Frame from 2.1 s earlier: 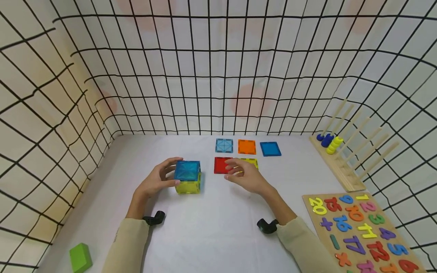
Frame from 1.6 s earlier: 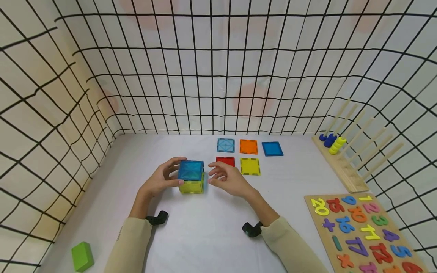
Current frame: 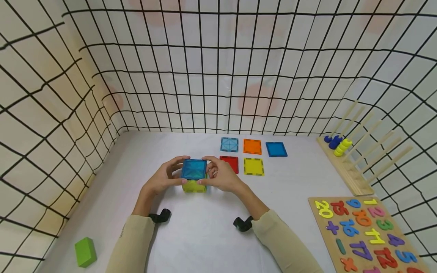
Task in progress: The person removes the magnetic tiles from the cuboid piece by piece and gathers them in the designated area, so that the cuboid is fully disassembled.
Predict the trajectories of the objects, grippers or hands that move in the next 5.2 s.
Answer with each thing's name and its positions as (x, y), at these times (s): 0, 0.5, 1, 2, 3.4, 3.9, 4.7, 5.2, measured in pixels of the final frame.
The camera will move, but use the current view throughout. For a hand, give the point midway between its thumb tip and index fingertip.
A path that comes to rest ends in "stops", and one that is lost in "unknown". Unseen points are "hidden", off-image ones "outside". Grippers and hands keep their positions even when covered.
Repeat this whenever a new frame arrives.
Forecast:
dark blue square magnetic tile: (194, 169) (202, 165) (230, 159) (282, 165) (283, 171) stops
right hand: (203, 169) (211, 165) (239, 159) (289, 164) (285, 162) (261, 163) (215, 176) (206, 181)

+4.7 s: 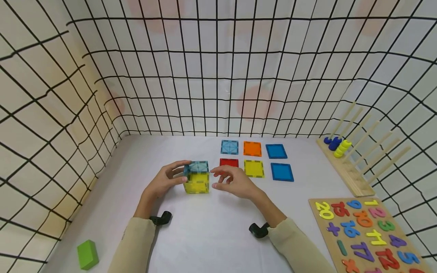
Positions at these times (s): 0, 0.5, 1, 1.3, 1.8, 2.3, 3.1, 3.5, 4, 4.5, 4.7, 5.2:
yellow square magnetic tile: (197, 187) (197, 187) (196, 187) (196, 187) (196, 187) (209, 179) (230, 184) (231, 190) stops
right hand: (214, 178) (206, 183) (200, 184) (198, 183) (201, 181) (214, 173) (236, 178) (238, 185) (238, 188) (238, 181) (238, 175) (226, 167)

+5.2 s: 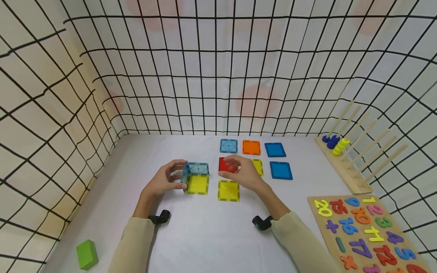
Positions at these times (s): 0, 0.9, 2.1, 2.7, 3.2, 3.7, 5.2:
light blue square magnetic tile: (198, 168) (198, 168) (198, 168) (207, 161) (227, 167) (248, 176) (256, 191)
right hand: (225, 166) (207, 164) (199, 164) (212, 154) (234, 161) (256, 169) (266, 179)

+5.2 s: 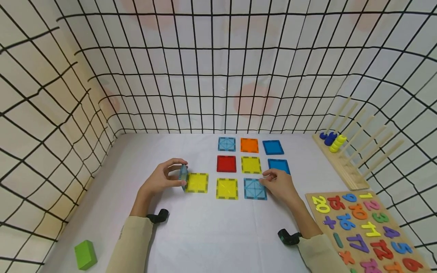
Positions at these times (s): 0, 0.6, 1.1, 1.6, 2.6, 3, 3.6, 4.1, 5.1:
yellow square magnetic tile: (197, 183) (197, 183) (197, 183) (197, 183) (197, 182) (197, 183) (206, 178) (237, 173) (279, 186)
right hand: (264, 177) (242, 171) (220, 170) (206, 174) (200, 181) (199, 183) (207, 178) (237, 174) (279, 185)

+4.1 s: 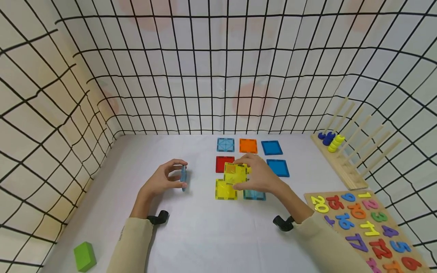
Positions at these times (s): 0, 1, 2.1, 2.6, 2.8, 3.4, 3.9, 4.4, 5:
yellow square magnetic tile: (236, 174) (278, 186) (282, 190) stops
light blue square magnetic tile: (184, 177) (183, 178) (185, 177) (202, 176) (208, 177) (227, 198) (227, 207) (230, 215) (229, 216)
left hand: (190, 174) (190, 174) (192, 174) (209, 172) (216, 174) (234, 196) (239, 207) (242, 215) (241, 217)
right hand: (235, 174) (277, 185) (281, 190) stops

